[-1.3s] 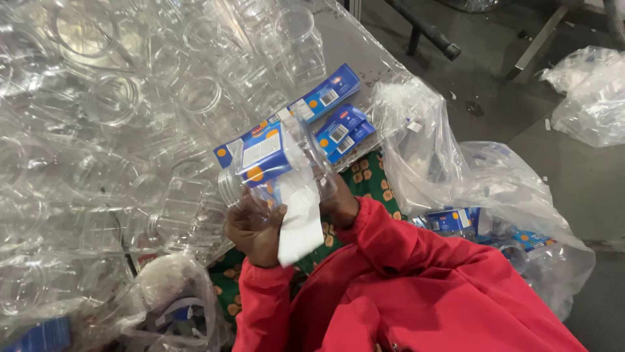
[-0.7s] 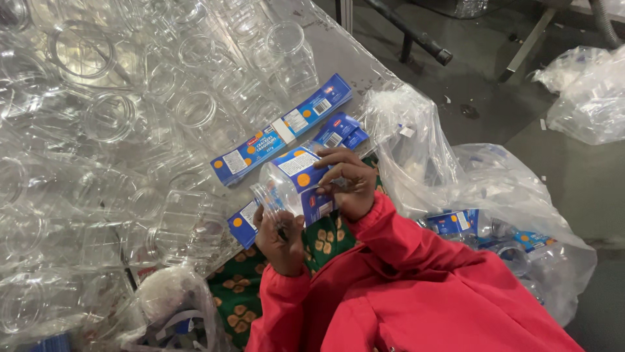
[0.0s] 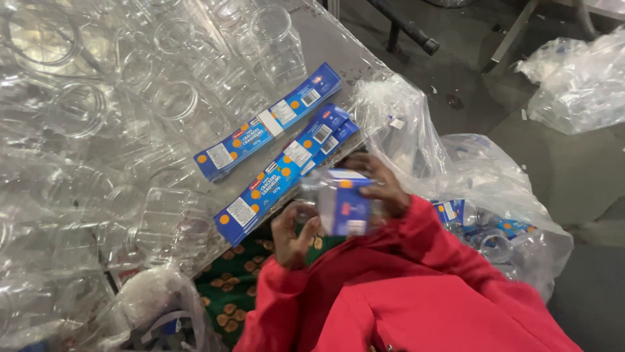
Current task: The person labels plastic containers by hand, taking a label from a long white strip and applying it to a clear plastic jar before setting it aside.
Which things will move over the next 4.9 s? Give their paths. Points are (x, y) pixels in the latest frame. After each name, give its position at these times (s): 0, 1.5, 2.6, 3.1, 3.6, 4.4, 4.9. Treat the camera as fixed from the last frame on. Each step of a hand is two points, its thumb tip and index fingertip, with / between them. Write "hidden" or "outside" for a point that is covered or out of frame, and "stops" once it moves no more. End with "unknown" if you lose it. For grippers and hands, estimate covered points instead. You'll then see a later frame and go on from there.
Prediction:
blue cracker label: (278, 176) (293, 176) (255, 198) (258, 248) (253, 265) (262, 262) (267, 234)
left hand: (312, 216)/(309, 212) (259, 230)/(254, 220) (190, 222)/(199, 221) (267, 238)/(263, 226) (288, 227)/(293, 222) (296, 232)/(300, 225) (258, 219)/(259, 209)
right hand: (370, 190)/(357, 157) (331, 185)/(323, 168) (287, 196)/(279, 182) (285, 233)/(266, 226) (298, 221)/(289, 208) (316, 211)/(302, 202) (403, 174)/(398, 162)

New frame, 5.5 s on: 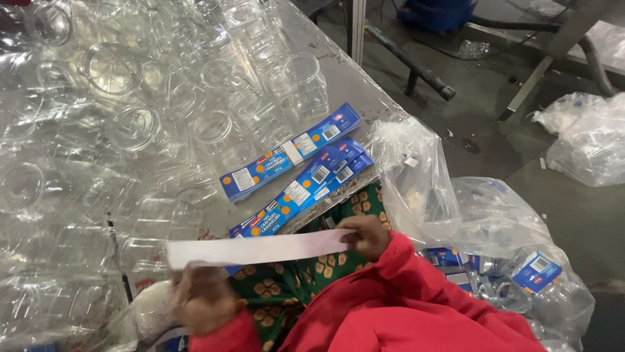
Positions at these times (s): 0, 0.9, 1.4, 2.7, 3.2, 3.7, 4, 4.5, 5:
blue cracker label: (262, 249) (279, 246) (307, 260) (347, 229) (293, 222) (281, 214) (281, 215) (282, 204) (283, 201)
clear plastic jar: (161, 227) (161, 227) (161, 227) (262, 227) (273, 212) (272, 215) (273, 216) (280, 219) (269, 205)
left hand: (197, 269)/(195, 257) (339, 244)/(340, 244) (333, 243)/(334, 245) (245, 244)/(258, 210) (246, 217)/(248, 216) (241, 215)/(244, 214) (243, 214)/(246, 213) (250, 225)/(244, 205) (265, 232)/(245, 226)
right hand: (338, 243)/(333, 231) (346, 240)/(343, 227) (381, 207)/(371, 200) (362, 209)/(353, 200) (295, 219)/(287, 196) (299, 208)/(283, 182) (303, 206)/(285, 182) (292, 219)/(279, 207) (294, 213)/(271, 202)

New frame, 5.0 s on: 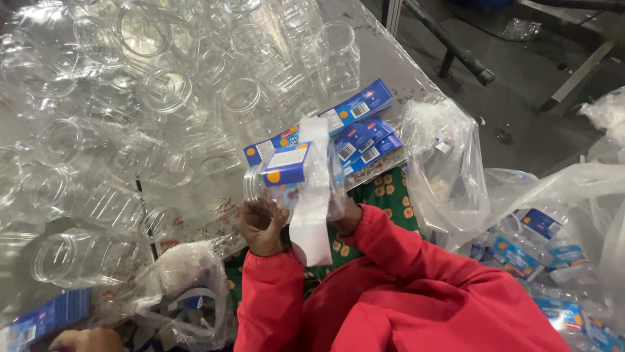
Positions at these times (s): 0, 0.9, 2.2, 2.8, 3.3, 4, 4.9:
blue cracker label: (308, 181) (326, 165) hidden hidden hidden hidden hidden
clear plastic jar: (293, 184) (310, 172) hidden hidden hidden hidden hidden
blue cracker label: hidden hidden (342, 211) (343, 223) (343, 221) (307, 223) (333, 242)
left hand: (287, 210)/(268, 202) (313, 206)/(298, 205) (326, 221)/(327, 209) (334, 238)/(328, 228) (324, 227)/(328, 224) (294, 218)/(295, 214) (320, 252)/(320, 242)
right hand: (318, 194)/(295, 181) (340, 168)/(352, 164) (336, 219)/(325, 211) (338, 229)/(331, 217) (334, 224)/(327, 208) (344, 225)/(329, 208) (369, 235)/(370, 228)

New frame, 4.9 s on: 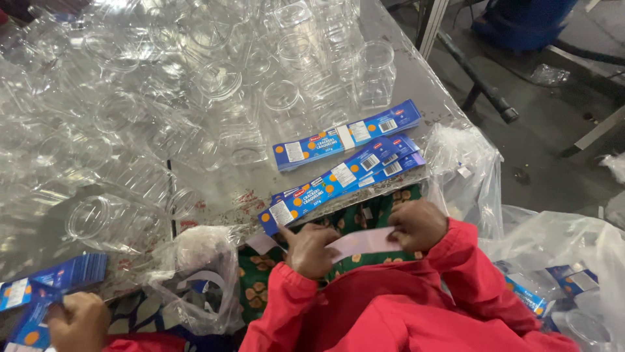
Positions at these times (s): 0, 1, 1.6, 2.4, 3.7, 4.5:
blue cracker label: (352, 242) (310, 265) (371, 254) (466, 234) (361, 192) (346, 187)
clear plastic jar: hidden hidden hidden (236, 130) (321, 180) (329, 182)
left hand: (338, 249)/(339, 240) (370, 242)/(372, 237) (384, 246)/(404, 236) (262, 136)/(210, 126) (328, 197)/(301, 169) (300, 176)/(301, 181)
right hand: (389, 241)/(390, 234) (384, 225)/(386, 225) (460, 204)/(452, 186) (456, 226)/(447, 220) (355, 176)/(350, 176) (357, 188)/(346, 157)

